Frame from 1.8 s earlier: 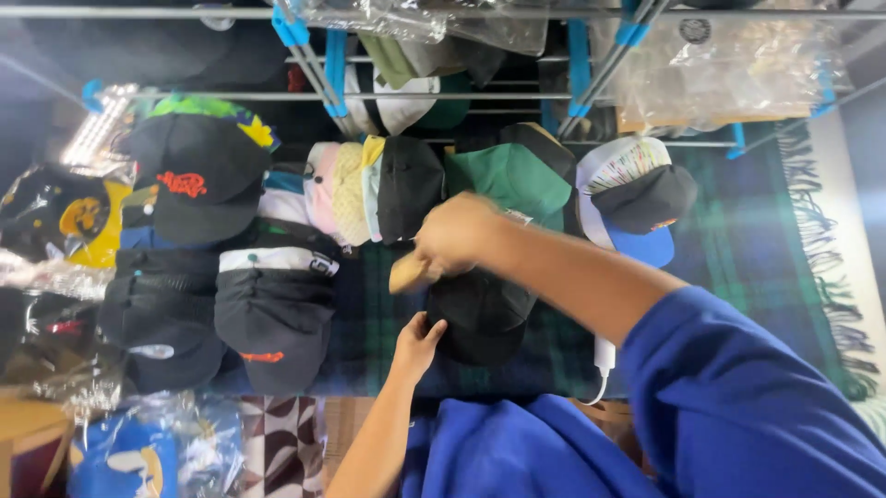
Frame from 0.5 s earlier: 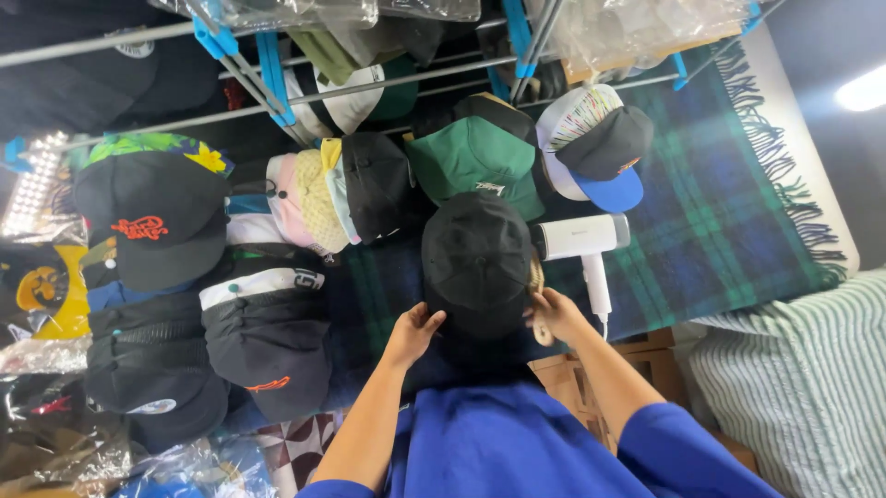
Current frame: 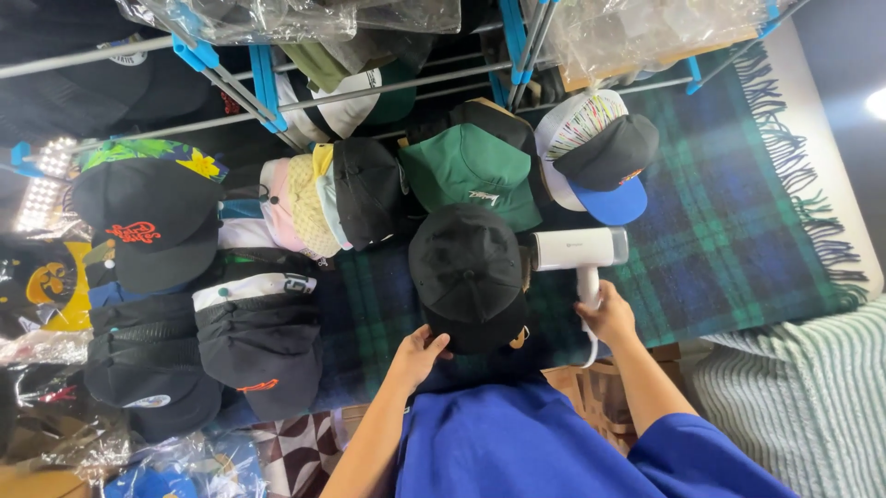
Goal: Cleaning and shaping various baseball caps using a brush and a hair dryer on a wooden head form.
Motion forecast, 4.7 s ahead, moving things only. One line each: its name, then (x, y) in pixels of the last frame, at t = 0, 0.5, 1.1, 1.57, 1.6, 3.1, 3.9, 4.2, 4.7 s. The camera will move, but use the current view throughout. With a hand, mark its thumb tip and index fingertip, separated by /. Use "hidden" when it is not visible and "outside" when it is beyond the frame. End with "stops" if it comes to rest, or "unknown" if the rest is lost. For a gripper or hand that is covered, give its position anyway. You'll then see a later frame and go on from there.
white hair dryer: (581, 256) (737, 184) (689, 245) (372, 247) (347, 260) (419, 182) (639, 215) (650, 228) (625, 243)
black cap with red lettering: (468, 277) (457, 281) (465, 281) (473, 285) (472, 284) (475, 277) (464, 276) (465, 271) (490, 275)
left hand: (451, 336)/(447, 340) (445, 325)/(437, 329) (462, 325)/(449, 318) (455, 334)/(447, 329) (455, 336)/(447, 330) (447, 338)/(443, 342) (501, 336)/(498, 344) (518, 337)/(514, 356) (506, 261)/(513, 229)
right hand: (576, 306)/(597, 288) (577, 296)/(575, 261) (590, 268)/(581, 233) (513, 228)/(476, 185) (511, 231)/(470, 189) (539, 179)/(521, 146) (580, 289)/(579, 264) (576, 305)/(572, 281) (573, 302)/(573, 293)

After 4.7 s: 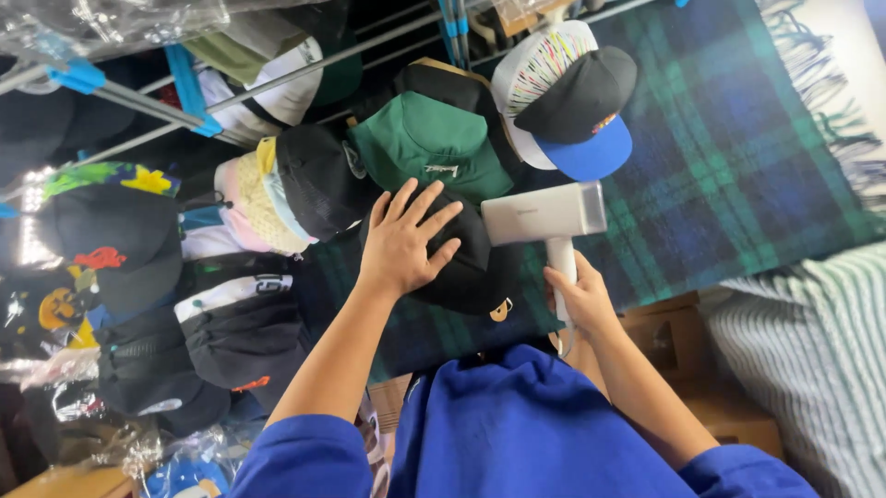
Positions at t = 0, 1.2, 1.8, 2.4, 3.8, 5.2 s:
white hair dryer: (547, 220) (523, 295) (531, 275) (548, 212) (582, 230) (582, 230)
black cap with red lettering: (446, 256) (446, 256) (446, 256) (446, 256) (431, 257) (452, 341)
left hand: (455, 241)/(460, 204) (437, 238)/(434, 194) (435, 241)/(431, 195) (434, 242)/(427, 199) (406, 295)/(395, 283) (406, 340)/(400, 330)
right hand: (545, 270)/(547, 259) (491, 346)/(505, 326) (502, 318)/(533, 311) (530, 260)/(555, 237) (486, 248)/(484, 216) (526, 287)/(515, 281)

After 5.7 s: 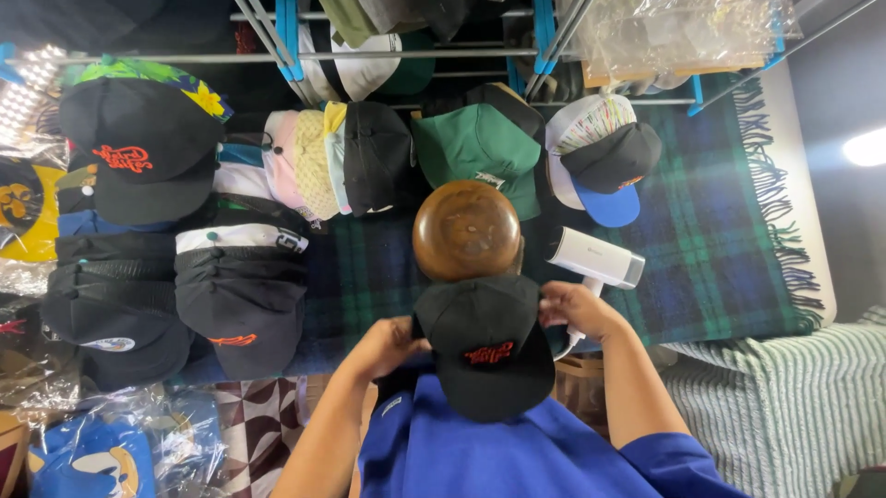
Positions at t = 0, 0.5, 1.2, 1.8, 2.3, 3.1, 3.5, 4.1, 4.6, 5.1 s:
black cap with red lettering: (485, 343) (472, 293) (472, 284) (481, 278) (477, 276) (471, 278) (475, 279) (478, 305) (497, 290) (516, 234)
left hand: (431, 343)/(410, 345) (419, 277)/(422, 273) (413, 265)/(425, 274) (489, 255)/(427, 226) (480, 243)/(433, 208) (416, 231)/(417, 208) (426, 229)/(420, 205) (415, 234)/(430, 246) (411, 263)/(452, 247) (419, 208)/(456, 194)
right hand: (543, 303)/(537, 298) (518, 250)/(516, 246) (524, 246)/(518, 249) (511, 238)/(511, 223) (485, 232)/(492, 203) (517, 222)/(509, 201) (520, 218)/(502, 201) (529, 229)/(520, 230) (571, 152)/(554, 174) (600, 185)/(566, 191)

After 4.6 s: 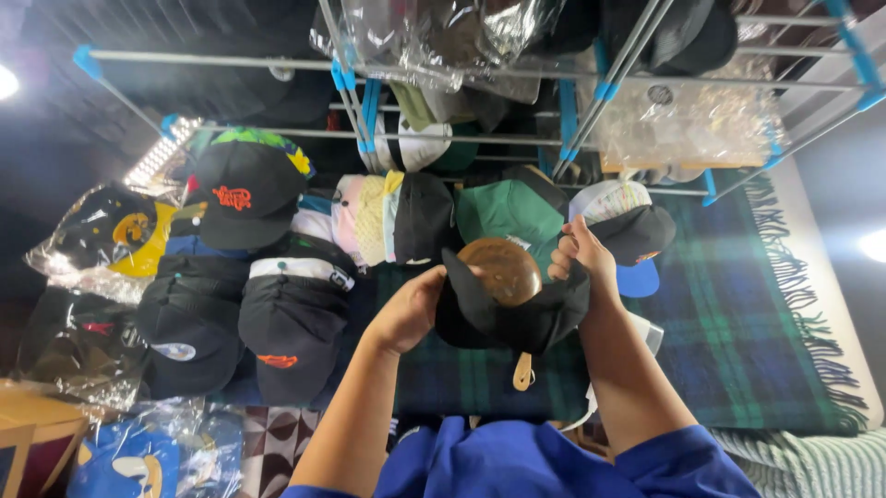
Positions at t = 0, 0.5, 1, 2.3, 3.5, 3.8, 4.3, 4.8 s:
black cap with red lettering: (509, 313) (525, 267) (540, 297) (258, 204) (239, 201) stops
left hand: (441, 278)/(474, 275) (451, 242)/(482, 235) (466, 287)/(503, 273) (226, 237)/(219, 223) (504, 224)/(506, 213) (532, 228)/(533, 219) (629, 251)/(616, 213) (621, 237)/(606, 223)
right hand: (580, 215)/(565, 231) (604, 241)/(574, 244) (579, 275)/(557, 267) (301, 225)/(315, 239) (563, 213)/(561, 213) (594, 222)/(593, 221) (652, 289)/(671, 298) (603, 240)/(604, 237)

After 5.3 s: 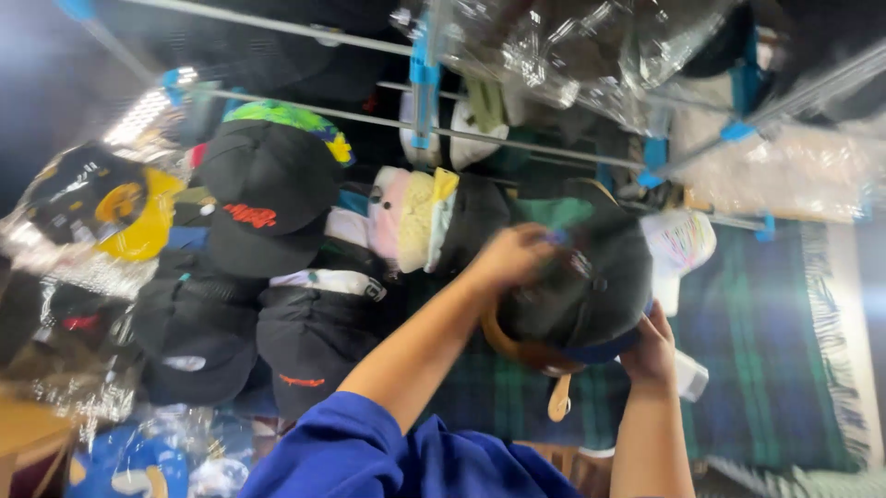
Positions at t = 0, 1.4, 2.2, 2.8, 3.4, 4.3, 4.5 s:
black cap with red lettering: (266, 196) (266, 196) (265, 177) stops
black cap with blue brim: (581, 284) (401, 333) (401, 333) (401, 333) (551, 362) (623, 395) (619, 386)
green floral cap: (288, 118) (288, 118) (248, 96) (276, 95) stops
left hand: (557, 252)/(556, 241) (233, 256)/(237, 255) (253, 240)/(250, 238) (227, 253)/(185, 240) (549, 331)/(545, 299) (539, 318)/(524, 290) (535, 298)/(521, 277)
right hand: (633, 305)/(636, 292) (315, 150)/(316, 141) (256, 87)/(264, 82) (352, 166)/(348, 142) (602, 324)/(612, 303) (574, 327)/(586, 299) (578, 333)/(589, 308)

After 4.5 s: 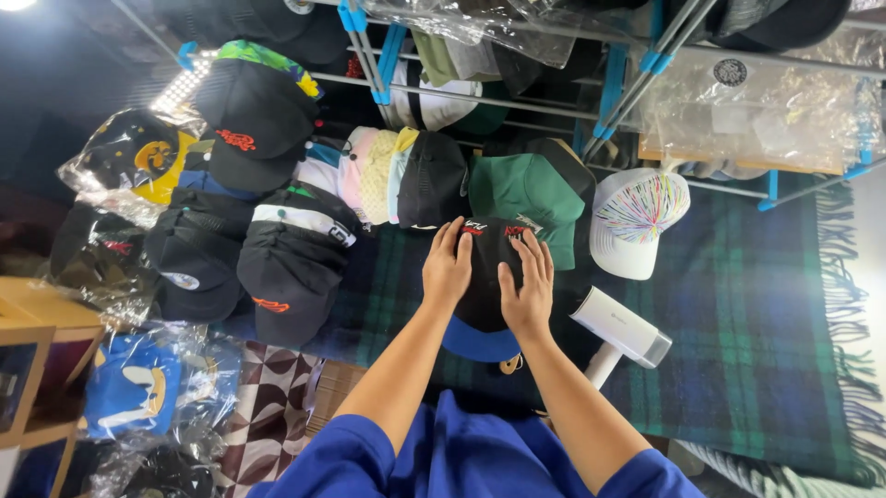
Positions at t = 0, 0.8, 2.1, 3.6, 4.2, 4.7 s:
wooden brush: (511, 364) (511, 364) (534, 325) (451, 262) (442, 242) (536, 229)
black cap with blue brim: (490, 286) (471, 269) (502, 289) (464, 307) (455, 303) (466, 283)
left hand: (467, 234)/(462, 218) (437, 230)/(454, 232) (498, 262)/(500, 236) (434, 305)/(434, 284) (438, 330)/(435, 333) (436, 323)/(432, 320)
right hand: (502, 266)/(513, 242) (555, 269)/(545, 264) (517, 336)/(543, 337) (460, 269)/(453, 276) (449, 253)/(454, 258) (575, 254)/(559, 227)

